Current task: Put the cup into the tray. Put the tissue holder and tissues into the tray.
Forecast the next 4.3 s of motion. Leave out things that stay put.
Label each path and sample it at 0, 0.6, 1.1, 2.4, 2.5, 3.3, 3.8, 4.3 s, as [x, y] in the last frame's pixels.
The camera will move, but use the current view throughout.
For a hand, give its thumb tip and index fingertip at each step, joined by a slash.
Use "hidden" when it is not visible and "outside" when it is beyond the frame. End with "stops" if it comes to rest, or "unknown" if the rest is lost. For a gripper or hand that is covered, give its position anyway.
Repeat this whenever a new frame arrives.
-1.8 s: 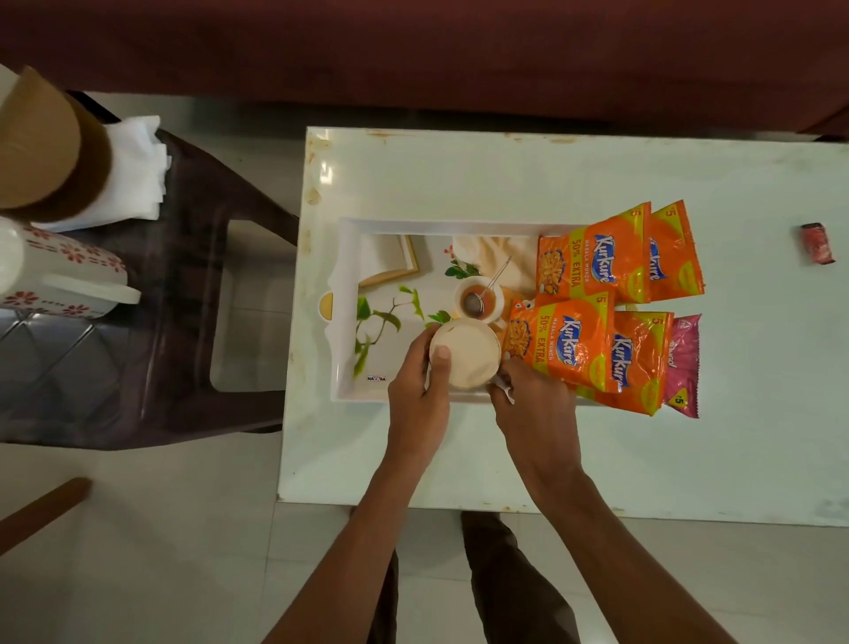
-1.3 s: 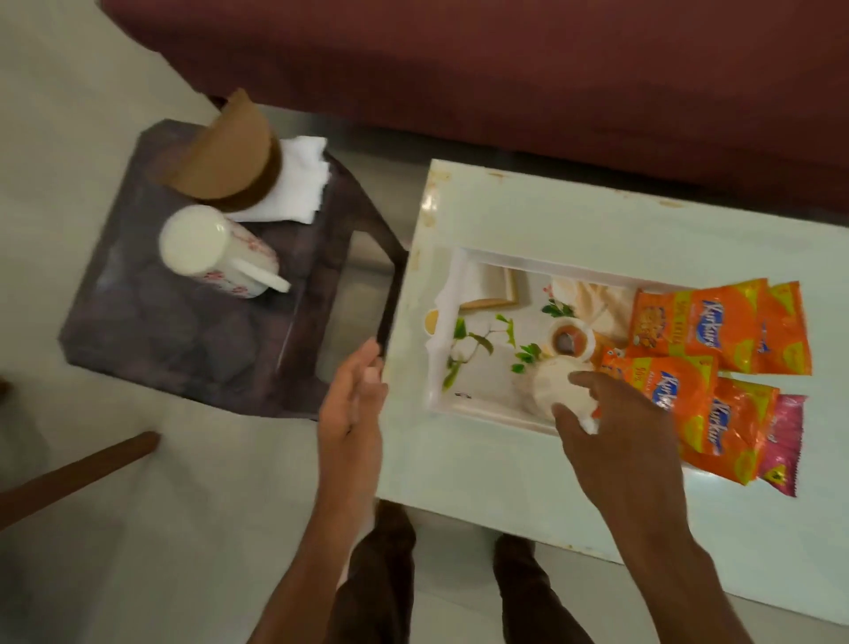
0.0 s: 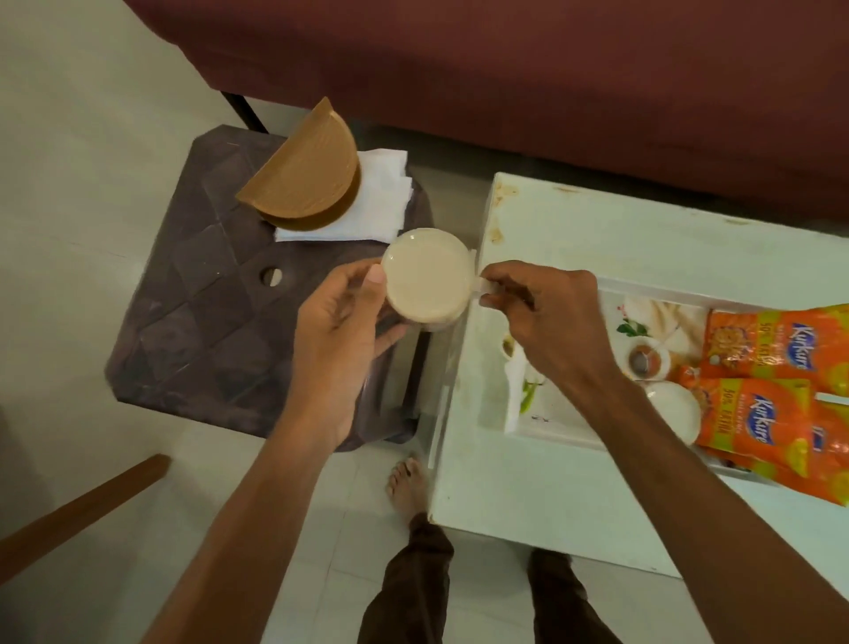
white mug with red flowers: [428, 277] [654, 316] [653, 331] [665, 336] stops
brown semicircular tissue holder: [306, 173] [306, 173] [306, 173] [306, 173] [306, 173] [316, 165] [418, 255] [581, 350]
left hand: [379, 275]/[391, 268] [664, 320]/[645, 291] [667, 330]/[647, 316] [346, 338]/[352, 327] [280, 302]/[287, 293] [286, 178]/[254, 130] [394, 263]/[396, 227] [544, 324]/[588, 319]
right hand: [493, 291]/[482, 275] [720, 314]/[712, 297] [705, 323]/[696, 307] [604, 269]/[585, 265] [529, 252]/[513, 248] [321, 165]/[331, 159] [383, 258]/[426, 228] [647, 334]/[614, 312]

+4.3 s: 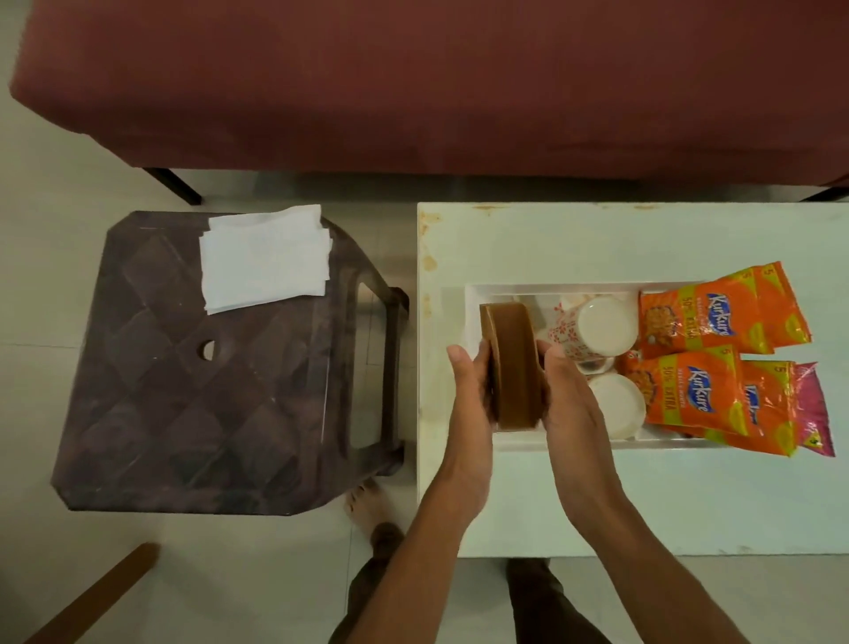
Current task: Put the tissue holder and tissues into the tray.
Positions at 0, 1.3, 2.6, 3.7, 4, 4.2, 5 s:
stack of white tissues: [265, 259] [265, 259] [257, 254] [416, 369] [484, 356] [516, 362] [528, 353]
left hand: [464, 353]/[508, 338] [248, 307]/[264, 292] [205, 262]/[176, 255] [392, 331]/[411, 345] [479, 328]/[452, 319] [515, 332]/[496, 328] [524, 333]/[507, 337]
right hand: [555, 346]/[529, 327] [363, 284]/[377, 271] [290, 253]/[317, 238] [406, 372]/[444, 321] [477, 389]/[499, 359] [485, 409]/[524, 375] [521, 403]/[535, 395]

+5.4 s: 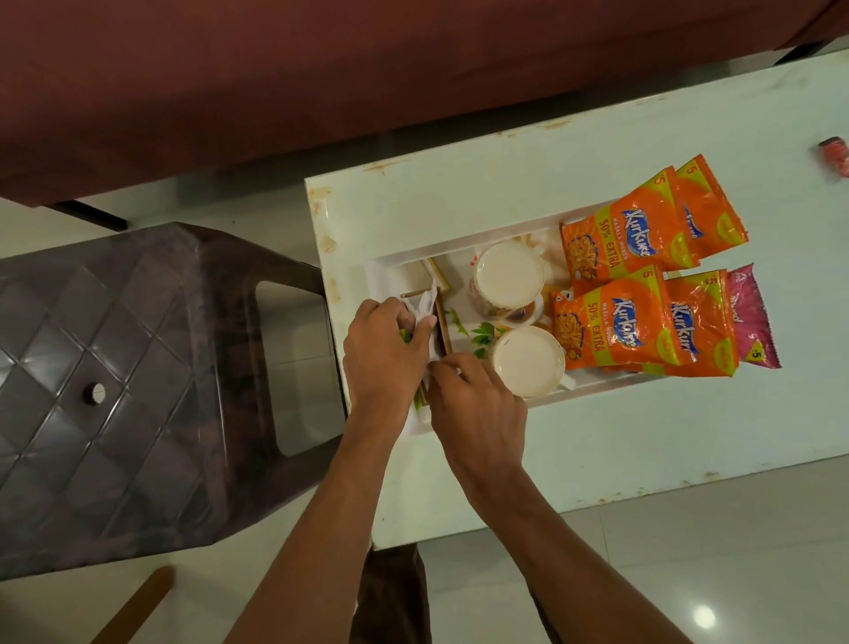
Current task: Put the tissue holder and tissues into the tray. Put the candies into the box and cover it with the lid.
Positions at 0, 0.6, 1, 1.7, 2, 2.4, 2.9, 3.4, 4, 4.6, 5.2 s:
white mug with red flowers: [527, 361] [527, 361] [527, 361] [506, 368] [507, 370] [508, 372] [578, 352] [733, 346] [724, 336] [718, 334] [748, 321]
white mug with red flowers: [507, 276] [507, 276] [507, 276] [497, 279] [499, 279] [501, 280] [575, 242] [740, 232] [732, 237] [722, 238] [731, 239]
brown semicircular tissue holder: [432, 339] [432, 339] [432, 339] [439, 342] [440, 342] [442, 344] [497, 321] [655, 310] [656, 302] [649, 299] [659, 297]
stack of white tissues: [422, 319] [442, 342] [442, 342] [417, 341] [417, 342] [419, 342] [480, 316] [649, 304] [654, 296] [650, 291] [665, 288]
white printed serving tray: [533, 316] [533, 316] [533, 316] [522, 323] [527, 319] [527, 323] [600, 303] [761, 287] [748, 283] [736, 283] [723, 283]
left hand: [426, 306]/[411, 322] [317, 431]/[330, 450] [368, 390]/[367, 392] [372, 338]/[369, 331] [369, 342]/[362, 335] [373, 343]/[365, 337] [419, 311]/[406, 300] [557, 308]/[545, 295] [570, 301]/[553, 291] [566, 297]/[555, 287] [778, 285]/[777, 266]
right hand: [428, 392]/[436, 375] [638, 381]/[635, 354] outside [690, 253]/[662, 260] [707, 244]/[660, 257] [692, 264]/[675, 260] [817, 233]/[778, 242] outside outside outside outside

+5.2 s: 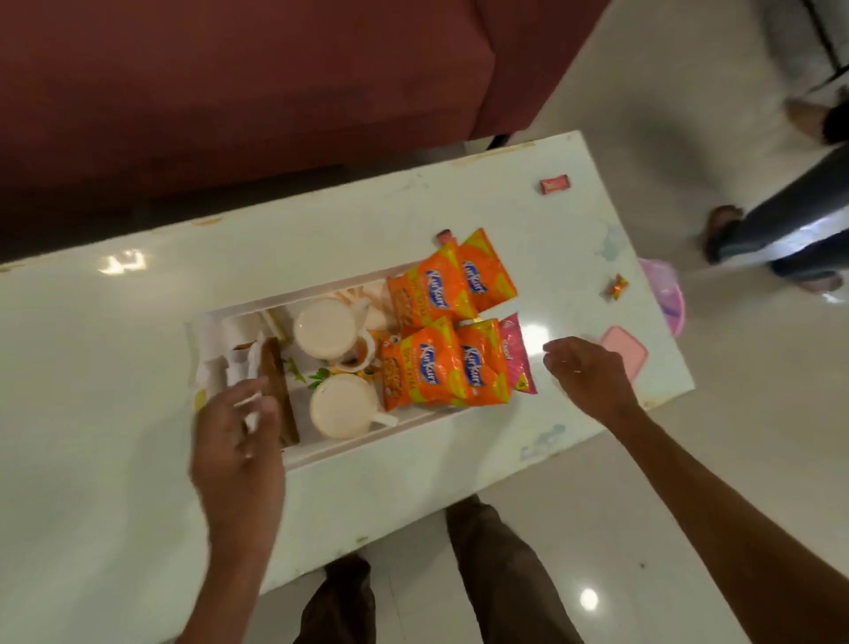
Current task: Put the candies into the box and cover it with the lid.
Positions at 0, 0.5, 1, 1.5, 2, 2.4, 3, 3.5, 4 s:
clear plastic box: [618, 359] [595, 360] [621, 351] [608, 376] [584, 357] [570, 366] [566, 358] [569, 339] [566, 335]
pink box lid: [624, 353] [601, 355] [634, 346] [642, 363] [636, 349] [595, 373] [604, 369] stops
orange wrapped candy: [617, 287] [617, 287] [617, 287] [617, 287] [617, 287] [617, 287] [622, 279] [584, 298] [573, 286]
left hand: [267, 400]/[264, 384] [644, 422]/[645, 412] [611, 333]/[603, 325] [616, 302]/[610, 324] [589, 298]/[615, 298] [560, 314]/[604, 303] [553, 308]/[584, 302] [557, 283]/[587, 284] [546, 279]/[585, 275]
right hand: [551, 362]/[549, 354] [581, 373]/[636, 318] [636, 372]/[656, 295] [666, 388]/[652, 317] [631, 375]/[654, 304] [591, 402]/[601, 337] [615, 280]/[615, 272] [639, 237]/[644, 205] [559, 190]/[551, 171]

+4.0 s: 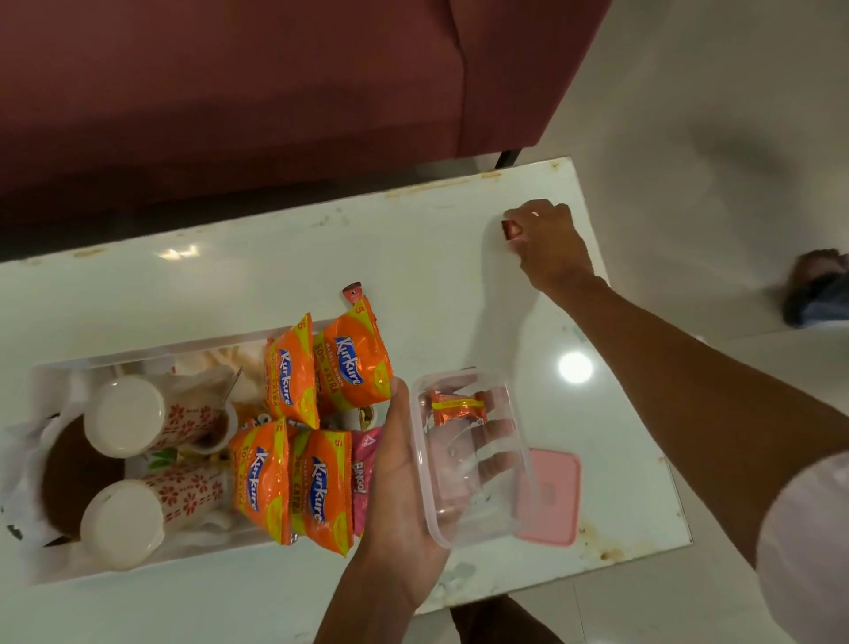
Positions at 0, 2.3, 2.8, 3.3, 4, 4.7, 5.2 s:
clear plastic box: [471, 457] [182, 545] [162, 590] [317, 534] [448, 520] [438, 554] [474, 620]
pink box lid: [548, 497] [548, 497] [548, 497] [548, 497] [581, 465] [452, 517] [493, 560]
red wrapped candy: [354, 295] [244, 438] [258, 592] [377, 529] [452, 523] hidden hidden
red wrapped candy: [515, 227] [211, 539] [200, 568] [331, 524] [440, 512] hidden hidden
orange wrapped candy: [458, 408] [192, 478] [192, 502] [327, 464] [437, 462] hidden hidden
left hand: [410, 395]/[481, 392] [124, 478]/[203, 434] [103, 494]/[221, 450] [258, 456]/[354, 424] [375, 447]/[425, 418] [368, 453]/[429, 429] [358, 479]/[450, 482]
right hand: [523, 240]/[515, 213] outside outside [588, 502]/[592, 487] [545, 483]/[618, 423] [384, 620]/[495, 429] unknown

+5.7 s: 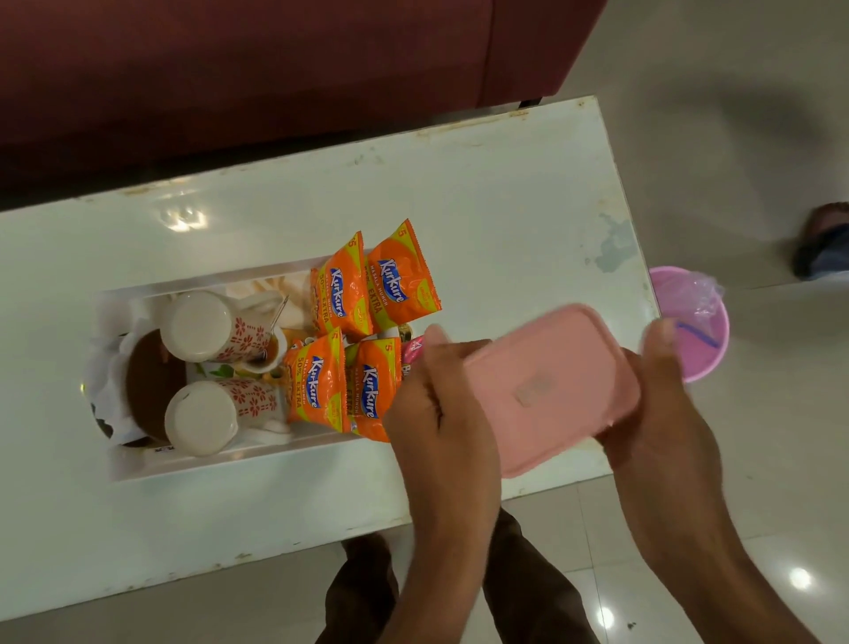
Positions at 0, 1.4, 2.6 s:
clear plastic box: [541, 394] [484, 317] [460, 327]
pink box lid: [544, 389] [486, 309] [462, 321]
left hand: [441, 330]/[501, 342] [495, 320]/[450, 300] [499, 324]/[438, 307]
right hand: [704, 338]/[602, 333] [504, 306]/[517, 299] [485, 330]/[491, 320]

